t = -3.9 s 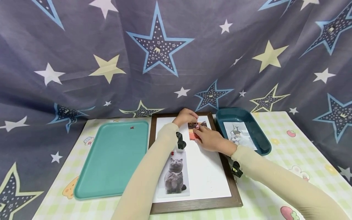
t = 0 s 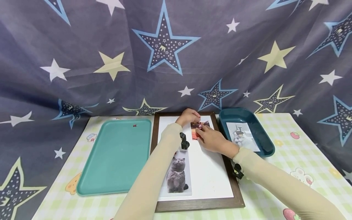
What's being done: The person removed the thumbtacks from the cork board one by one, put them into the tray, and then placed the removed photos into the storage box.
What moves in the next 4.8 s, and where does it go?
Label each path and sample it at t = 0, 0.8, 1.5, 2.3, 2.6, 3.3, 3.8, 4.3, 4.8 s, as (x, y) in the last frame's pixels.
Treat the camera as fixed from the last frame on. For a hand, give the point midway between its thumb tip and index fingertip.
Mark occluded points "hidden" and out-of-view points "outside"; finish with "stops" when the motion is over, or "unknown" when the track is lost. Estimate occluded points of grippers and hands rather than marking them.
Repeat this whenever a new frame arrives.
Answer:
left hand: (196, 119) (196, 119) (196, 119) (195, 118) (195, 118) (195, 118) (195, 117) (194, 115) (196, 110)

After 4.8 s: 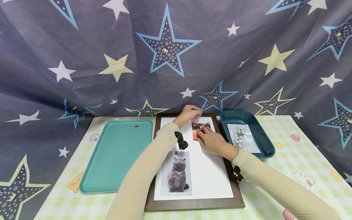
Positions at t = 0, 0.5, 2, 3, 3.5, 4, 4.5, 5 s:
left hand: (197, 112) (195, 108) (164, 110) (148, 124) (144, 130) (143, 133) stops

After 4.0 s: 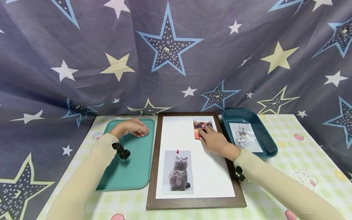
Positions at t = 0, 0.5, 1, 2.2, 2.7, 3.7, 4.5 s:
left hand: (145, 132) (144, 132) (144, 132) (145, 133) (144, 132) (144, 131) (147, 119)

